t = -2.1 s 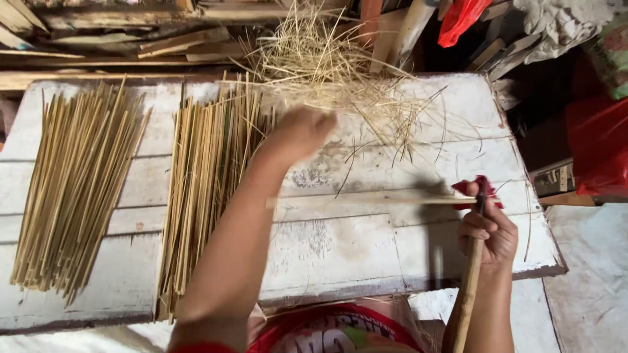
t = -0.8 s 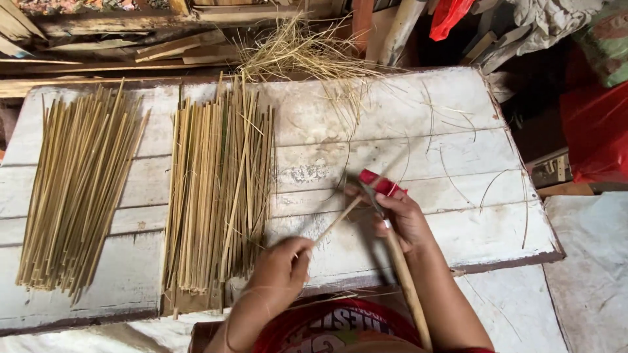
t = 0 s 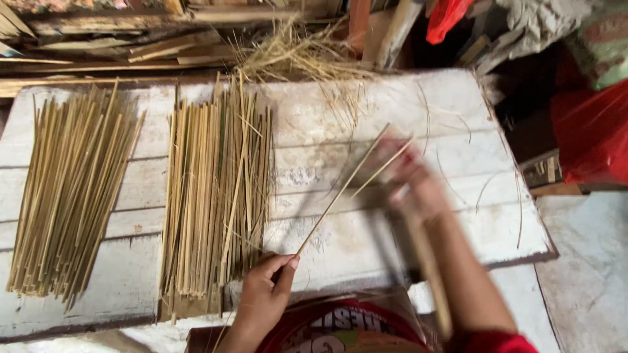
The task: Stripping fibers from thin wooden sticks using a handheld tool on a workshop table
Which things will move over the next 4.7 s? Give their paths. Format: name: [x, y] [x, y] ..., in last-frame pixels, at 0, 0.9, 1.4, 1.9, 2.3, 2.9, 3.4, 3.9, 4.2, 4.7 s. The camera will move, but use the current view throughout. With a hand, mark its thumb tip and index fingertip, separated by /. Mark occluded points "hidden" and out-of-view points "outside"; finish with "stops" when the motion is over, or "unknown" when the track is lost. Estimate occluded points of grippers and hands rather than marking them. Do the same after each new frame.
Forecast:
knife with long wooden handle: [425, 253] [380, 247] [347, 283] [363, 261] [412, 214] [411, 215] [383, 243] [355, 269] [405, 215] [404, 222]
thin bamboo stick: [339, 194] [327, 182] [304, 204] [301, 186] [326, 195] [325, 203] [318, 199] [317, 191] [321, 189] [321, 211]
left hand: [295, 263]/[300, 259] [292, 260]/[299, 248] [280, 271]/[294, 266] [269, 272]/[273, 258] [271, 292]/[275, 279] [272, 293]/[275, 287] [271, 274]/[271, 268] [268, 266]/[267, 258] [261, 279]/[259, 274] [265, 283]/[264, 277]
right hand: [399, 161]/[389, 143] [329, 195]/[321, 187] [294, 251]/[285, 251] [316, 210]/[296, 188] [370, 128]/[359, 121] [372, 139]/[363, 134] [340, 195]/[320, 166] [307, 233]/[292, 221] [377, 137]/[368, 130] [368, 157]/[355, 148]

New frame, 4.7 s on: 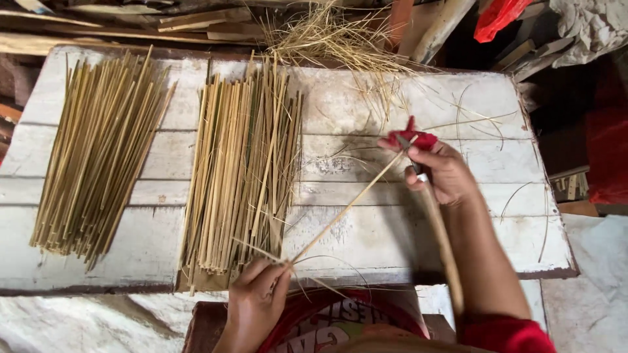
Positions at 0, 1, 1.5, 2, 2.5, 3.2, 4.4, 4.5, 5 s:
knife with long wooden handle: [438, 224] [407, 243] [397, 249] [394, 260] [358, 289] [353, 281] [363, 273] stops
thin bamboo stick: [351, 203] [339, 203] [308, 237] [305, 240] [347, 197] [351, 188] [329, 198] [326, 203] [328, 204]
left hand: [289, 269]/[288, 263] [279, 262]/[280, 260] [302, 251]/[305, 244] [304, 251]/[305, 248] [300, 261]/[306, 251] [297, 256]/[300, 249] [294, 250]/[295, 242] [290, 253]/[292, 244] [291, 250]/[287, 245]
right hand: [408, 153]/[393, 142] [369, 184]/[357, 174] [364, 177]/[350, 154] [356, 200]/[345, 173] [313, 256]/[308, 253] [315, 246]/[304, 242] [321, 230]/[303, 211] [320, 223]/[306, 195] [320, 230]/[308, 201]

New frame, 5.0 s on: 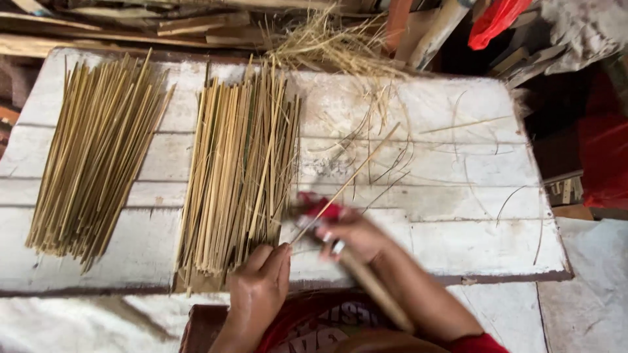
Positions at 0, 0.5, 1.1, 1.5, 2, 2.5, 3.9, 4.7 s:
knife with long wooden handle: [360, 272] [379, 268] [368, 276] [368, 278] [375, 277] [411, 257] [421, 268] [422, 259]
thin bamboo stick: [327, 207] [282, 265] [287, 270] [289, 272] [293, 280] [303, 262] [218, 181] [345, 207]
left hand: [290, 252]/[285, 247] [297, 256]/[300, 247] [302, 257]/[304, 258] [303, 259]/[308, 260] [306, 264]/[315, 267] [306, 267]/[308, 263] [216, 183]/[227, 170] [226, 236]/[238, 230]
right hand: [319, 233]/[307, 204] [329, 212]/[317, 197] [327, 232]/[316, 216] [330, 238]/[315, 214] [339, 229]/[321, 207] [384, 190]/[383, 185] [422, 194]/[391, 192] [412, 198]/[397, 182]

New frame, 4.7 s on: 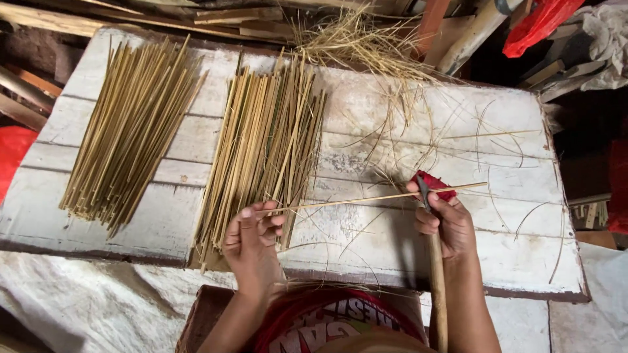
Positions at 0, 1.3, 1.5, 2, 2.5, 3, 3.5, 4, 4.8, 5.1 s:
knife with long wooden handle: [436, 260] [425, 257] [423, 259] [376, 279] [375, 273] [410, 257] [418, 254] [438, 236] [370, 265] [407, 251]
thin bamboo stick: [363, 200] [327, 237] [324, 234] [330, 234] [324, 237] [318, 247] [316, 247] [315, 239] [311, 228] [304, 232]
left hand: [248, 215]/[259, 210] [318, 247]/[322, 244] [315, 244]/[317, 245] [317, 250]/[325, 233] [309, 255]/[319, 241] [305, 264]/[314, 254] [303, 266]/[309, 257] [308, 248]/[309, 247] [307, 229]/[308, 226] [302, 234]/[299, 232]
right hand: [431, 198]/[417, 182] [398, 185]/[389, 175] [403, 172]/[399, 164] [343, 233]/[333, 226] [342, 227]/[330, 211] [372, 191]/[354, 180] [388, 195]/[372, 176] [408, 172]/[397, 143] [337, 221]/[319, 190] [387, 175]/[375, 172]

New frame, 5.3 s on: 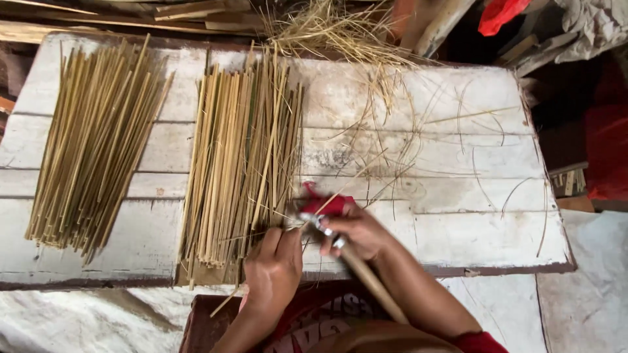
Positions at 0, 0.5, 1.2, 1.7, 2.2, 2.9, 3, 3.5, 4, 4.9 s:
knife with long wooden handle: [357, 265] [368, 267] [395, 261] [409, 259] [407, 262] [368, 275] [401, 255] [372, 271] [387, 265] [448, 211]
thin bamboo stick: [299, 230] [288, 261] [290, 261] [302, 232] [318, 192] [348, 188] [342, 202] [344, 191] [341, 184] [208, 162]
left hand: [299, 231]/[298, 228] [305, 246]/[307, 231] [307, 250]/[310, 246] [293, 237]/[293, 235] [302, 198]/[318, 199] [301, 255]/[307, 242] [295, 261]/[301, 251] [298, 255]/[305, 250] [295, 254]/[300, 241] [230, 283]/[242, 272]
right hand: [323, 226]/[301, 193] [335, 223]/[312, 200] [363, 197]/[363, 201] [405, 174]/[372, 174] [413, 174]/[365, 175] [329, 232]/[314, 219] [359, 199]/[343, 189] [331, 227]/[311, 202] [352, 223]/[342, 180] [437, 132]/[417, 123]

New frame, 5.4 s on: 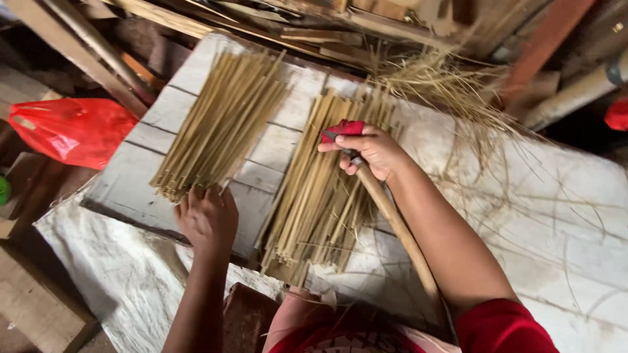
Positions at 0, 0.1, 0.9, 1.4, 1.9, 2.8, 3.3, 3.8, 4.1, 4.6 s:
knife with long wooden handle: [394, 221] [380, 210] [446, 281] [481, 304] [504, 301] [473, 318] [524, 319] [552, 295] [493, 318] [457, 320]
thin bamboo stick: hidden hidden [366, 177] [438, 229] [464, 206] [445, 213] [446, 220] [453, 231] [435, 201] [443, 220]
left hand: [224, 193]/[216, 195] [217, 188]/[210, 189] [352, 224]/[342, 218] [378, 259]/[381, 261] [400, 261]/[402, 256] [394, 268]/[392, 257] [389, 276]/[386, 266] [383, 286]/[384, 281] [379, 264]/[376, 246] [385, 278]/[389, 273]
right hand: [336, 142]/[330, 137] [320, 137]/[314, 130] [422, 214]/[410, 200] [475, 225]/[462, 195] [467, 220]/[441, 201] [448, 246]/[454, 249] [489, 232]/[467, 218] [544, 190]/[515, 180] [482, 240]/[467, 235] [421, 254]/[402, 232]

